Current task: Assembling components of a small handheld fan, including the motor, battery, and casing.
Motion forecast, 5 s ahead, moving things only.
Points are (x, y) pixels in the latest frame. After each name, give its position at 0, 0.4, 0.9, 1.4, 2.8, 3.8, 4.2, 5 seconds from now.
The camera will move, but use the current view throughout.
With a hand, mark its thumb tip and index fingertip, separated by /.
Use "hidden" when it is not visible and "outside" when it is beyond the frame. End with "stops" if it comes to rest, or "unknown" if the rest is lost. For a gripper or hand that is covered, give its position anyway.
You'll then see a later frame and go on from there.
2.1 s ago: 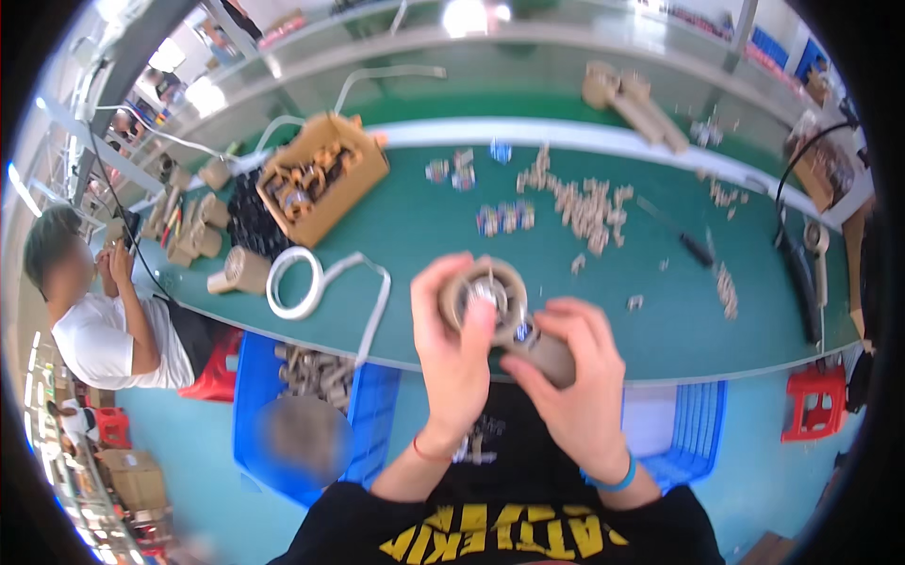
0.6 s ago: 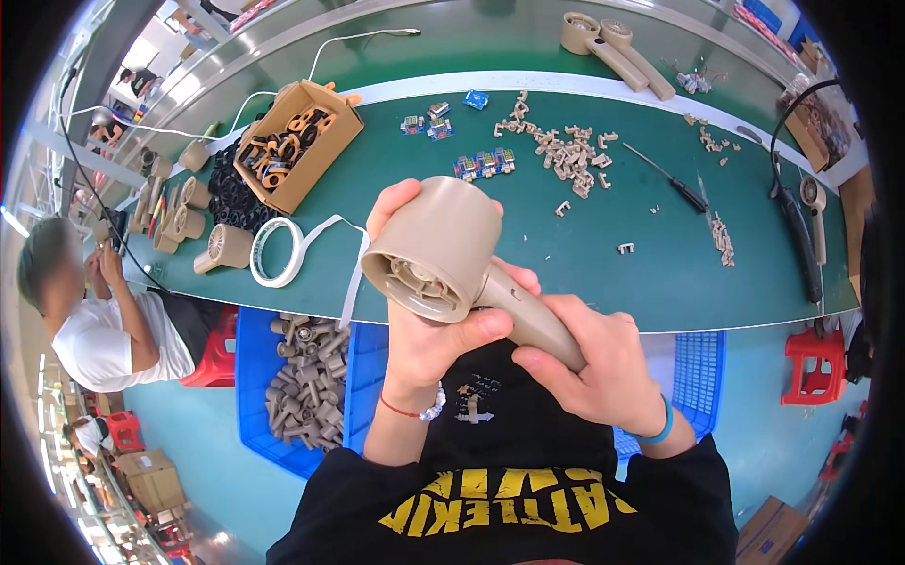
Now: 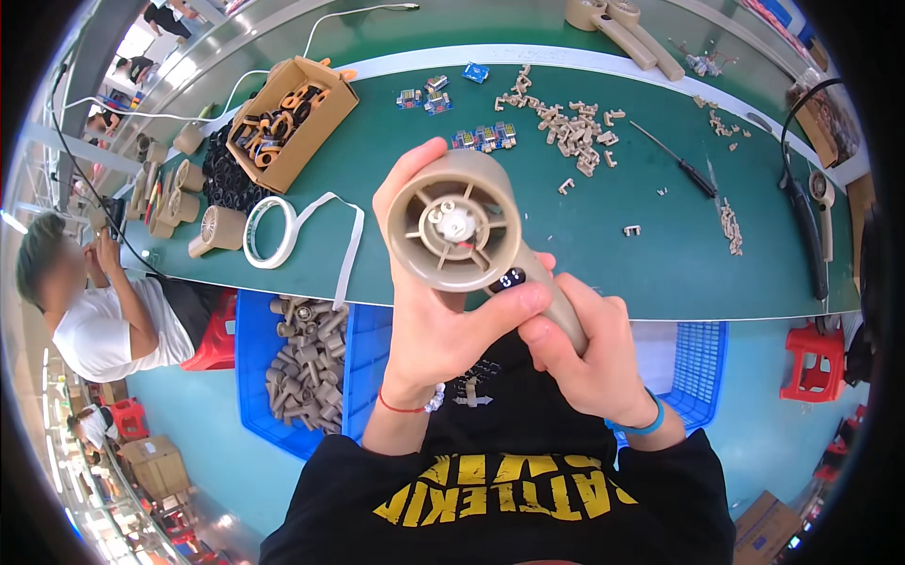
beige handheld fan: (484, 254) (525, 227) (581, 197) (573, 203) (556, 213) (797, 440) (798, 451) (478, 347)
left hand: (549, 294)/(434, 147) (513, 370)/(400, 194) (456, 478)/outside unknown
right hand: (511, 331)/(528, 315) (559, 285)/(532, 307) (608, 259)/(574, 275) (590, 254)/(563, 267) (586, 267)/(557, 281) (769, 458)/(753, 393) (772, 411)/(741, 399) (535, 351)/(560, 353)

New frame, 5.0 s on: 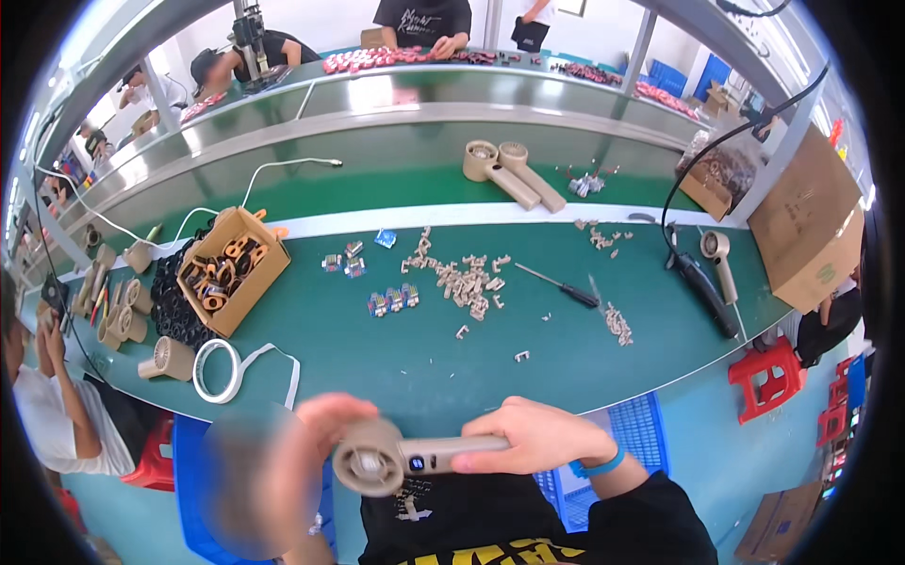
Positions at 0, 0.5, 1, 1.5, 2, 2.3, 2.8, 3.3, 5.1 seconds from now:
beige handheld fan: (407, 458) (453, 476) (404, 434) (449, 413) (454, 413) (456, 415) (456, 414) (460, 415) (452, 437)
small beige button piece: (522, 356) (513, 363) (505, 370) (460, 410) (461, 417) (479, 398) (459, 412) (463, 407) hidden
left hand: (339, 486)/(356, 401) (471, 462)/(486, 475) (377, 385)/(426, 406) (421, 364)/(469, 378) (430, 370)/(476, 381) (432, 364)/(476, 383) (431, 367)/(476, 383) (440, 371)/(480, 385) (460, 424)/(474, 380)
right hand: (454, 454)/(480, 454) (502, 387)/(498, 371) (516, 378)/(513, 363) (474, 422)/(468, 401) (480, 423)/(468, 409) (489, 407)/(478, 391) (483, 410)/(468, 403) (486, 405)/(469, 398) (474, 431)/(474, 399)

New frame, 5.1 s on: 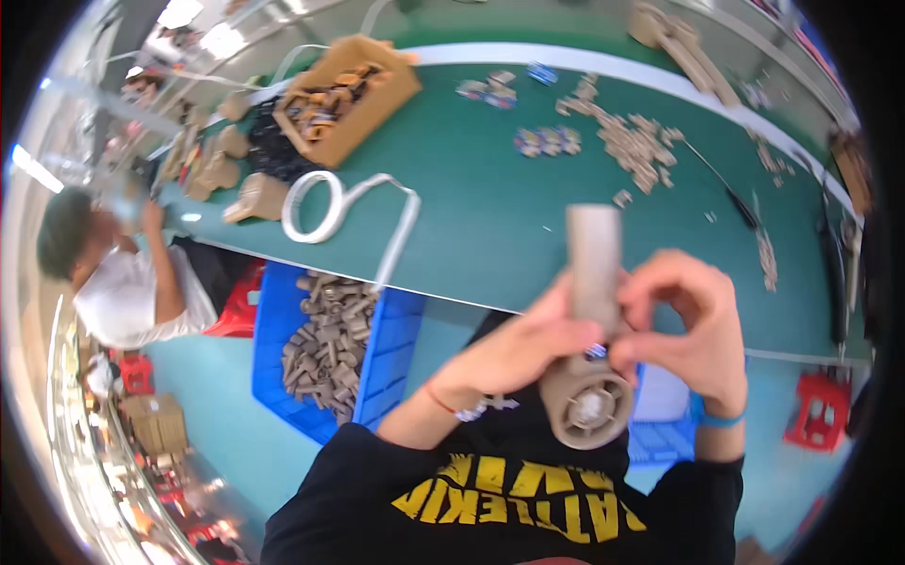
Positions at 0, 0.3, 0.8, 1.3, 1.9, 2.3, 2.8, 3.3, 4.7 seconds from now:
beige handheld fan: (590, 336) (566, 307) (566, 295) (560, 305) (547, 372) (542, 322) (533, 309) (523, 308) (513, 296)
left hand: (610, 325)/(630, 274) (561, 295)/(601, 238) (587, 279)/(602, 239) (582, 287)/(607, 255) (561, 296)/(594, 298) (482, 204)/(550, 228) (469, 214)/(534, 225) (466, 216)/(528, 226) (457, 192)/(525, 213)
right hand: (616, 337)/(631, 297) (624, 289)/(634, 271) (620, 285)/(628, 273) (625, 285)/(630, 272) (599, 376)/(613, 320) (534, 374)/(512, 338) (529, 339)/(503, 327) (517, 342)/(512, 339) (523, 329)/(492, 319)

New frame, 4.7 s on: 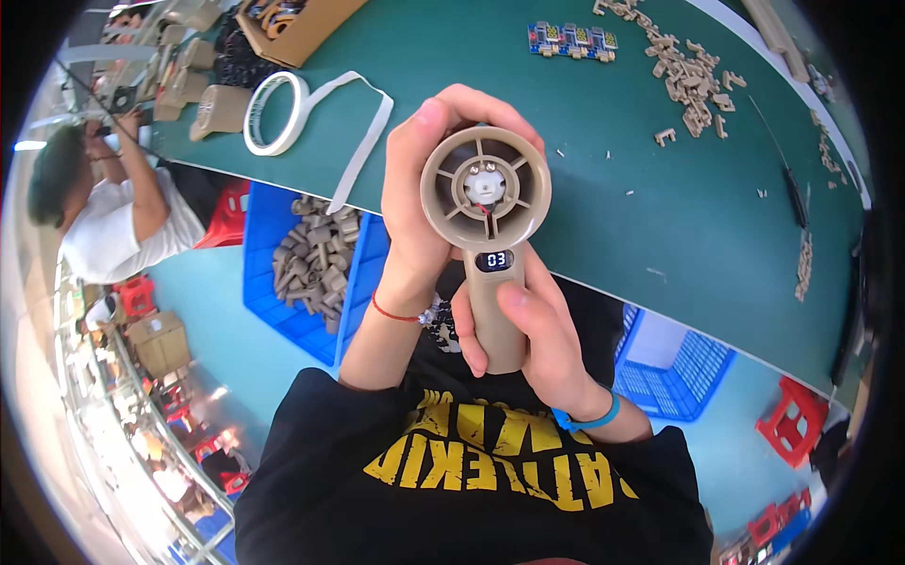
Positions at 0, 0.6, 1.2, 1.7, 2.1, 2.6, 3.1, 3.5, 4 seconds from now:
beige handheld fan: (491, 243) (508, 241) (506, 249) (521, 246) (539, 275) (525, 328) (494, 455) (520, 415) (494, 414)
left hand: (418, 98)/(518, 130) (423, 109)/(512, 134) (437, 117)/(526, 142) (433, 117)/(526, 135) (556, 336)/(570, 165) (518, 416)/(530, 259) (570, 456)/(583, 444) (558, 349)/(562, 398) (534, 336)/(525, 384)
right hand: (501, 285)/(465, 265) (523, 270)/(470, 255) (485, 311)/(469, 255) (535, 298)/(506, 251) (559, 327)/(523, 280) (549, 397)/(522, 339) (566, 472)/(579, 437) unknown

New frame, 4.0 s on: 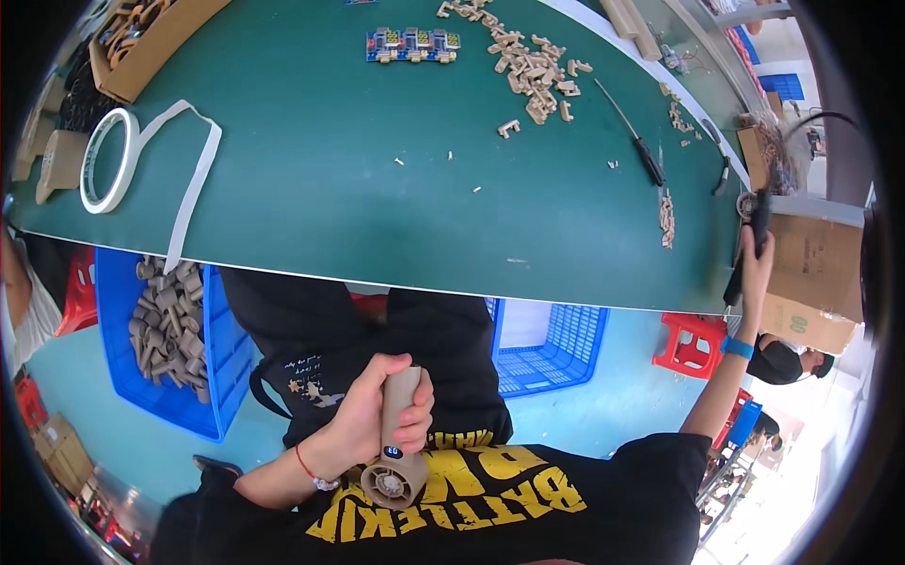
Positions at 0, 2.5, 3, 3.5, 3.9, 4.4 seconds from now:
beige handheld fan: (397, 444) (476, 241) (471, 232) (453, 264) (398, 263) (388, 245)
black electric screwdriver: (749, 247) hidden hidden hidden (613, 62) (577, 36)
left hand: (405, 355)/(415, 405) (469, 274)/(451, 225) (465, 266)/(444, 219) (431, 278)/(433, 233) (362, 282)/(373, 227) (395, 279)/(386, 210)

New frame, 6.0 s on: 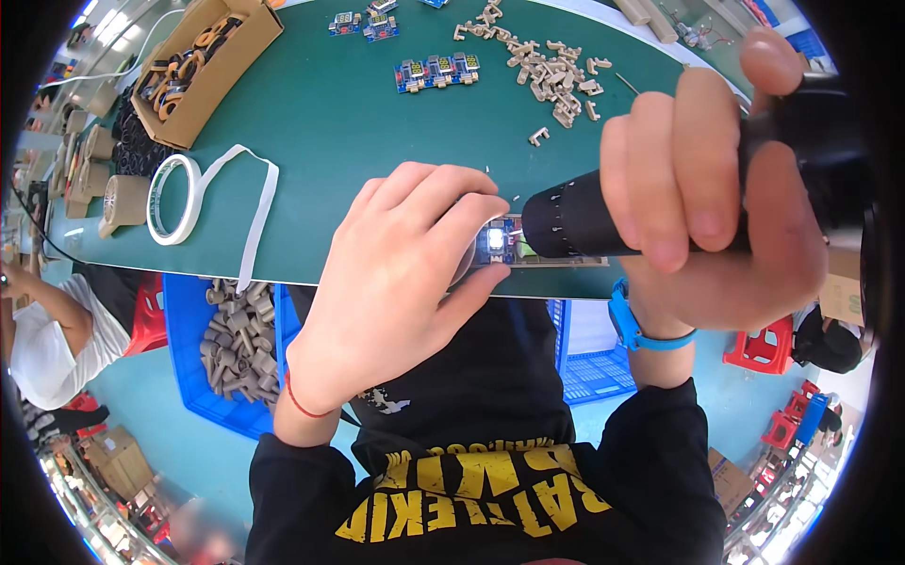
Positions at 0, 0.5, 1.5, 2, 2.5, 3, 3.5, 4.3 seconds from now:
beige fan handle cover: (639, 222) (639, 222) (639, 222) (639, 222) (639, 222) (645, 205) (552, 245) (549, 253)
black electric screwdriver: (693, 191) (720, 135) hidden (822, 173) (766, 157) (753, 206) stops
left hand: (481, 270)/(498, 212) (488, 264)/(491, 219) (489, 263)/(488, 215) (481, 265)/(485, 228) (474, 270)/(478, 233) (472, 269)/(477, 226) (471, 278)/(502, 182) (467, 280)/(503, 213)
right hand: (787, 172)/(716, 25) (711, 156)/(667, 63) (614, 128)/(610, 90) (802, 146)/(800, 139) (758, 168)/(774, 160) (646, 231)/(654, 179) (573, 287)/(550, 220) (559, 263)/(548, 279)

